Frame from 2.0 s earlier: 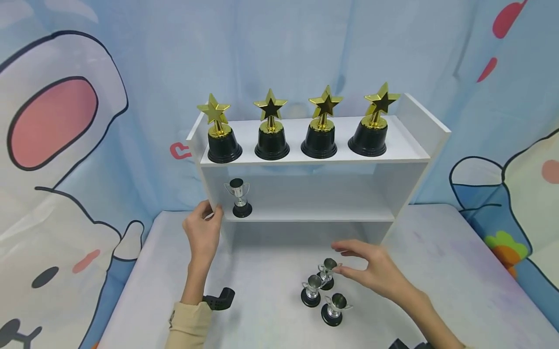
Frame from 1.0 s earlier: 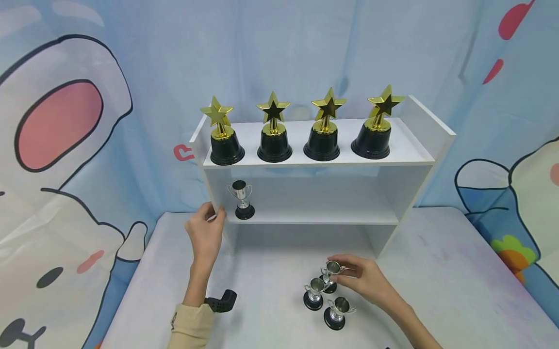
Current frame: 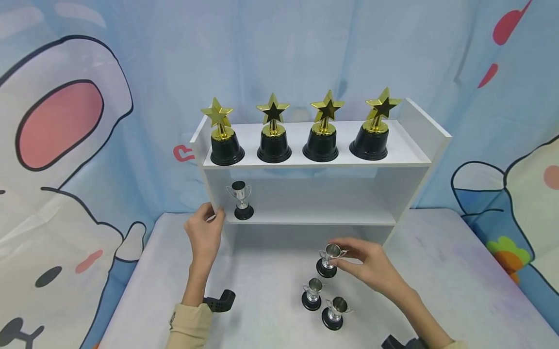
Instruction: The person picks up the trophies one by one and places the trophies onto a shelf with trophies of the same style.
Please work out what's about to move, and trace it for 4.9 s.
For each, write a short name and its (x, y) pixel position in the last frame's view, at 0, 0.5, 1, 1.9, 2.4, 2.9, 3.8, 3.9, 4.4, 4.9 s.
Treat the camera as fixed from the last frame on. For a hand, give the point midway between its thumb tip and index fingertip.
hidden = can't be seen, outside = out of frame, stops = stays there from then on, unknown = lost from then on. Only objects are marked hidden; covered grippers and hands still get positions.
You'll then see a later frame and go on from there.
small silver cup trophy: (329, 261) (319, 240) (302, 222) (282, 201) stops
right hand: (344, 251) (335, 230) (317, 211) (295, 188) (301, 190) (324, 206) (348, 265) (348, 270) (349, 291) (348, 298)

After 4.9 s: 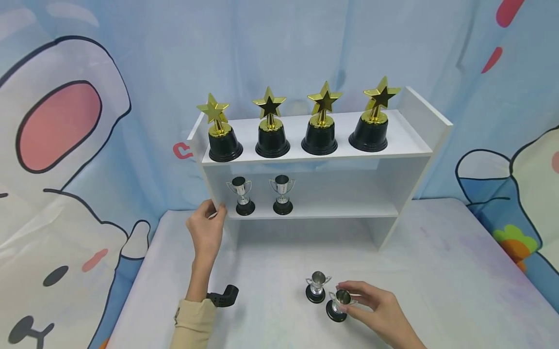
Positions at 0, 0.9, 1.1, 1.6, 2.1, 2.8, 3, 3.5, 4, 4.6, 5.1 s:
small silver cup trophy: (340, 305) (351, 278) (345, 266) (330, 234) (323, 213) (321, 195) stops
right hand: (351, 291) (364, 266) (360, 254) (347, 222) (338, 199) (336, 179) (336, 181) (351, 199) (342, 250) (327, 273) (331, 276)

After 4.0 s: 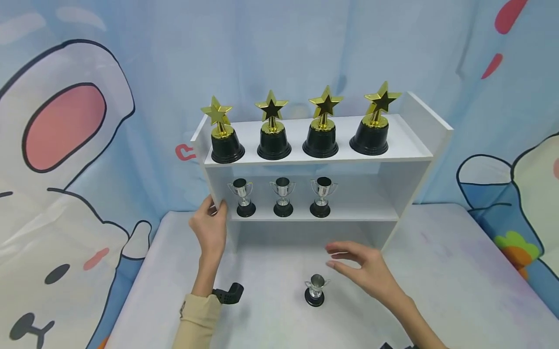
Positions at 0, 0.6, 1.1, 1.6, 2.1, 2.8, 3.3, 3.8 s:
small silver cup trophy: (315, 290) (315, 290) (318, 290) (336, 283) (352, 269) (366, 244) (370, 217) (364, 199)
right hand: (342, 252) (327, 275) (331, 279) (349, 271) (367, 257) (384, 232) (388, 203) (382, 185)

